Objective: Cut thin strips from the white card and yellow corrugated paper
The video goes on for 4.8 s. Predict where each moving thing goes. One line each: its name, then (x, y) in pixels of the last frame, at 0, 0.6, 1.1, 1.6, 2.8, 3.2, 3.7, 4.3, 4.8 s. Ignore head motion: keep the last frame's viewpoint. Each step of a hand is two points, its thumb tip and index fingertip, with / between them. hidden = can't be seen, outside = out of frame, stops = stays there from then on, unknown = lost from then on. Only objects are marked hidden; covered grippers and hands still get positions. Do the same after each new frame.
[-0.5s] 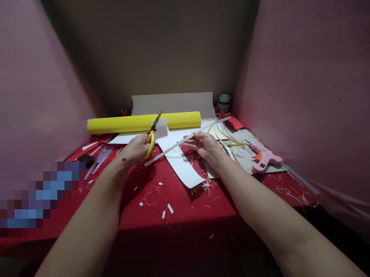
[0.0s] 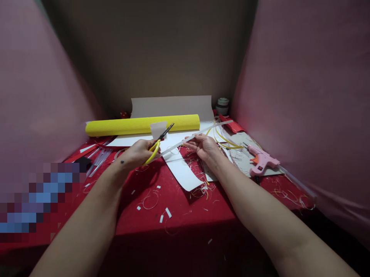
yellow-handled scissors: (159, 141) (154, 137) (172, 150) (172, 152) (172, 151) (172, 152) (172, 151) stops
left hand: (163, 156)/(160, 155) (158, 151)/(157, 152) (170, 158)/(166, 160) (172, 160)/(167, 162) (169, 160)/(165, 166) (171, 162)/(166, 167) (170, 162)/(167, 167) (170, 161)/(166, 167) (172, 163)/(169, 171)
right hand: (195, 136)/(197, 134) (195, 137)/(196, 135) (188, 139)/(189, 138) (187, 140)/(187, 140) (185, 142)/(184, 141) (191, 138)/(193, 138) (188, 139)/(190, 138) (186, 141)/(188, 140) (185, 142)/(186, 140)

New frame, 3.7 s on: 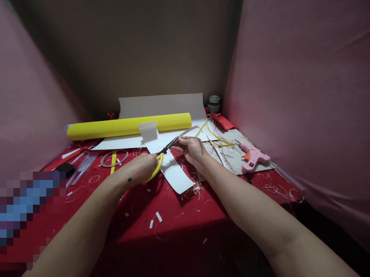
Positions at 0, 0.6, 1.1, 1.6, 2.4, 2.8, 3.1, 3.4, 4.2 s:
yellow-handled scissors: (162, 153) (163, 152) (164, 151) (149, 139) (155, 142) (149, 141) (162, 153) (163, 151) (161, 153)
thin white card strip: (178, 138) (179, 137) (180, 136) (165, 149) (168, 147) (169, 147) (177, 139) (178, 137) (179, 137)
left hand: (159, 164)/(156, 170) (159, 163)/(156, 170) (162, 165)/(159, 174) (154, 152)/(153, 153) (158, 159)/(158, 159) (151, 156)/(151, 157) (162, 166)/(157, 171) (162, 161)/(159, 164) (157, 162)/(159, 162)
right hand: (178, 140)/(179, 139) (176, 141)/(177, 140) (175, 143)/(175, 141) (181, 138)/(182, 136) (171, 147)/(173, 146) (174, 143)/(178, 142) (178, 138)/(182, 139) (178, 138)/(180, 139) (176, 141)/(179, 140)

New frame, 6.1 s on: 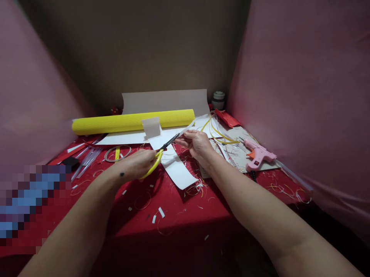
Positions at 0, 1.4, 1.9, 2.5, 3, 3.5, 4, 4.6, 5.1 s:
yellow-handled scissors: (162, 149) (162, 149) (164, 148) (166, 148) (146, 131) (155, 135) (155, 134) (161, 139) (161, 149)
thin white card strip: (182, 133) (182, 131) (184, 130) (184, 129) (179, 134) (167, 146) (171, 143) (175, 140) (180, 135)
left hand: (162, 163)/(157, 168) (163, 161)/(161, 165) (164, 161)/(162, 165) (166, 161)/(166, 162) (154, 143)/(154, 147) (164, 152)/(162, 149) (163, 151)/(162, 148) (162, 153)/(162, 153) (159, 158)/(154, 160)
right hand: (183, 133)/(186, 133) (182, 132)/(184, 133) (179, 135)/(181, 135) (177, 137)/(180, 137) (183, 132)/(186, 133) (170, 143)/(173, 143) (170, 145)/(173, 143) (176, 140)/(182, 134) (178, 138)/(185, 131)

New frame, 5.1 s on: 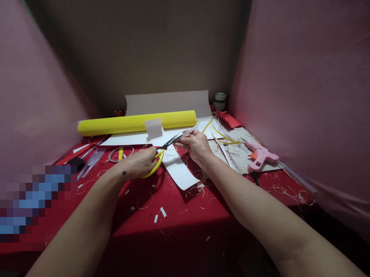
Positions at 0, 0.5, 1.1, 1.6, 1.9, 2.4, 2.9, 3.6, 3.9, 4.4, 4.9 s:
yellow-handled scissors: (162, 149) (162, 150) (163, 150) (160, 149) (161, 150) (163, 150) (166, 150) (168, 149) (169, 148) (170, 147) (172, 146)
thin white card strip: (181, 136) (182, 136) (183, 135) (184, 133) (184, 133) (187, 131) stops

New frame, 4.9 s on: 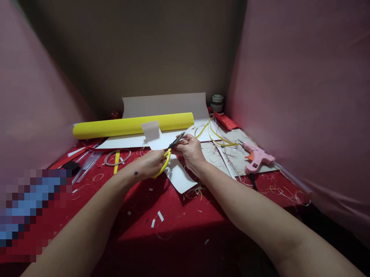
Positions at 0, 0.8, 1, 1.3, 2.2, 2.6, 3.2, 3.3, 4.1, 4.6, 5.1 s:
yellow-handled scissors: (169, 148) (157, 135) (158, 133) (156, 131) (155, 134) (155, 133) (157, 149) (158, 151) (155, 153) stops
thin white card strip: (186, 134) (184, 134) (184, 133) (181, 135) (178, 137) (178, 137) (183, 134) stops
left hand: (169, 163)/(166, 166) (169, 150)/(165, 148) (172, 149)/(166, 144) (171, 147)/(165, 144) (170, 151)/(163, 148) (168, 151)/(162, 148) (158, 160)/(156, 162) (158, 162)/(154, 163) (155, 163)/(152, 166) (154, 163)/(151, 166) unknown
right hand: (173, 146)/(179, 137) (184, 135)/(188, 127) (172, 143)/(177, 140) (168, 146)/(171, 147) (169, 146)/(172, 146) (169, 146)/(171, 146) (174, 141)/(177, 141) stops

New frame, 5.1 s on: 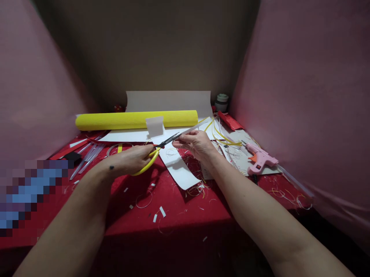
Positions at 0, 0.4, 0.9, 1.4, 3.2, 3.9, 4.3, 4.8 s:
yellow-handled scissors: (159, 148) (159, 148) (159, 148) (162, 148) (106, 120) (121, 126) (129, 130) (160, 136)
thin white card strip: (188, 130) (189, 131) (188, 130) (189, 131) (160, 128) (159, 126) (187, 139) (196, 107)
right hand: (178, 137)/(181, 138) (178, 138)/(182, 139) (179, 138)/(182, 139) (177, 139)/(180, 141) (205, 124)/(203, 123) (212, 122)/(209, 121) (181, 137)/(177, 140) (171, 145)/(174, 145)

